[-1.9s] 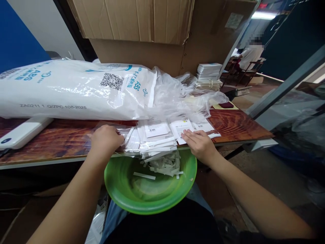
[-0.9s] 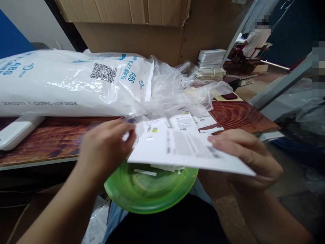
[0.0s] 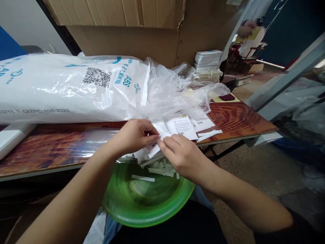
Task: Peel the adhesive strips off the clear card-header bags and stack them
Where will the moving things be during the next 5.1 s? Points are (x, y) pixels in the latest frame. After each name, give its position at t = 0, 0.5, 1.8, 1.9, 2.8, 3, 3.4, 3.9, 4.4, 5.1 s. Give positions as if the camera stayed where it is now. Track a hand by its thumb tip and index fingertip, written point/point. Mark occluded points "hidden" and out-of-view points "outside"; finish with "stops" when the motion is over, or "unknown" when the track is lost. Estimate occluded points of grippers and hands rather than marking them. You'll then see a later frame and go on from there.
white printed header card: (182, 128) (182, 128) (187, 118) (196, 110) (161, 140) (158, 138) (156, 126) hidden hidden hidden
white printed header card: hidden hidden hidden (177, 121) (177, 121) (177, 121) (177, 121) (177, 121) (177, 121) (211, 117)
clear self-seal bag: hidden hidden (159, 129) (158, 131) (155, 128) (156, 127) (153, 125) hidden hidden hidden
clear self-seal bag: hidden hidden hidden hidden hidden hidden (102, 136) (117, 140) (113, 142) (142, 129)
left hand: (158, 137)/(159, 139) (149, 134)/(150, 137) (156, 134)/(156, 135) (155, 136)/(156, 135) (151, 131)/(150, 135) (154, 133)/(155, 136) (156, 135)/(159, 135) (117, 140)/(114, 138) (115, 141)/(110, 146) (130, 131)/(132, 127)
right hand: (167, 151)/(160, 145) (153, 138)/(154, 135) (202, 128)/(191, 121) (212, 125)/(208, 113) (172, 162)/(160, 151) (167, 152)/(157, 144) (164, 139)/(161, 145) (172, 135)/(171, 128) (185, 138)/(178, 129) (213, 130)/(208, 118)

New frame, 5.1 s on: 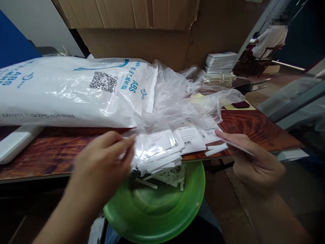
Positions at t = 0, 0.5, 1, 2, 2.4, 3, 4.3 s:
white printed header card: (234, 144) (181, 163) (169, 146) hidden hidden hidden hidden
white printed header card: (190, 138) (190, 138) (190, 138) (190, 138) (190, 141) hidden (163, 140)
clear self-seal bag: (147, 146) (161, 138) (166, 139) hidden hidden hidden hidden
clear self-seal bag: hidden (103, 151) (103, 151) (120, 152) (120, 151) (152, 147) (159, 143)
left hand: (134, 145)/(136, 139) (162, 145)/(163, 145) (167, 145)/(164, 152) (117, 153)/(113, 153) (119, 149)/(113, 152) (145, 148)/(145, 146) (156, 147)/(161, 142)
right hand: (229, 150)/(226, 137) (205, 175)/(190, 165) (174, 161)/(168, 155) (196, 149)/(189, 140) (200, 154)/(192, 147) unknown

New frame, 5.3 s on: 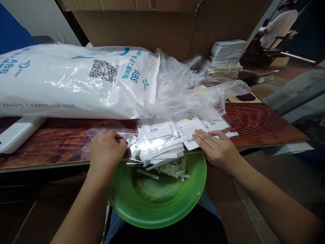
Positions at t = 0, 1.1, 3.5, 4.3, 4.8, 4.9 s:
white printed header card: (192, 132) (186, 172) hidden hidden hidden hidden
white printed header card: hidden (196, 130) hidden (188, 173) (180, 163) (180, 158)
clear self-seal bag: (124, 141) (170, 132) hidden hidden hidden hidden
clear self-seal bag: hidden (110, 142) (123, 140) (162, 135) (164, 134) (167, 134)
left hand: (122, 139)/(120, 140) (166, 136)/(169, 136) (117, 137)/(114, 132) (151, 140)/(150, 139) (162, 146)/(158, 146) (165, 146)/(164, 144)
right hand: (203, 144)/(194, 137) (213, 170)/(199, 163) unknown

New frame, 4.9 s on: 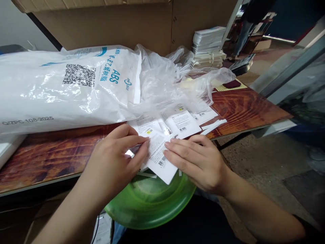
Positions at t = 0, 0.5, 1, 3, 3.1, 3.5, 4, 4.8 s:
white printed header card: (162, 157) (152, 136) (149, 133) hidden hidden hidden hidden hidden
white printed header card: (183, 124) (183, 124) (183, 124) (208, 118) (202, 125) (169, 159) (159, 151) (152, 129)
clear self-seal bag: hidden (95, 153) (95, 153) (150, 137) (155, 133) (156, 130) (156, 133) (151, 133)
left hand: (151, 146)/(151, 144) (147, 140)/(151, 136) (147, 139)/(153, 135) (144, 139)/(147, 135) (154, 137)/(155, 135) (155, 135)/(156, 131) (154, 134)/(158, 133) (154, 133)/(162, 134)
right hand: (179, 164)/(165, 154) (161, 151)/(158, 147) (151, 139)/(152, 141) (228, 129)/(230, 124) unknown

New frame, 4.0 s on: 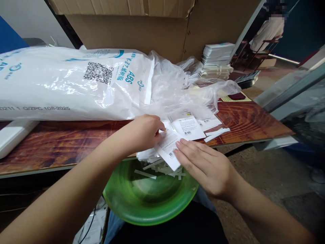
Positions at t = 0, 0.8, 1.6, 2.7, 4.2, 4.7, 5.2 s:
white printed header card: (171, 147) (164, 128) hidden hidden hidden hidden hidden
stack of bagged header cards: (155, 146) (155, 146) (152, 139) (137, 126) (324, 112) (266, 126) (208, 114)
crumpled translucent plastic bag: (184, 90) (184, 90) (184, 90) (184, 90) (187, 86) (184, 82) (179, 91)
left hand: (161, 134)/(165, 133) (162, 133)/(169, 135) (150, 148)/(155, 153) (131, 140)/(113, 122) (189, 110)/(201, 97) (194, 88)/(187, 91) (193, 86)/(188, 82)
right hand: (189, 167)/(175, 155) (166, 135)/(165, 142) (166, 156)/(164, 134) (151, 143)/(153, 131) (294, 137)/outside (271, 133)/(279, 126) (218, 121)/(212, 113)

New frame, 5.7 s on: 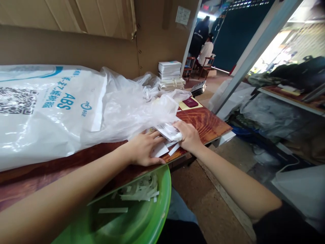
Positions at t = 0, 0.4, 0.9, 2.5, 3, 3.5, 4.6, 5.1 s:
stack of bagged header cards: (170, 130) (170, 137) (171, 138) (187, 120) (182, 130) (182, 139) stops
green plastic basin: (122, 210) (122, 210) (122, 210) (122, 210) (122, 210) (122, 210) (134, 234) outside
bunch of white backing strips: (174, 148) hidden hidden hidden hidden hidden hidden outside
left hand: (165, 162)/(170, 139) (158, 156)/(161, 140) (156, 157)/(154, 144) (156, 156)/(152, 143) (157, 158)/(154, 141) (148, 146)/(151, 141) outside outside
right hand: (177, 133)/(172, 125) (180, 152)/(168, 130) (158, 128)/(164, 126) (168, 119)/(166, 105) (172, 119)/(173, 118) (174, 129)/(177, 118) unknown

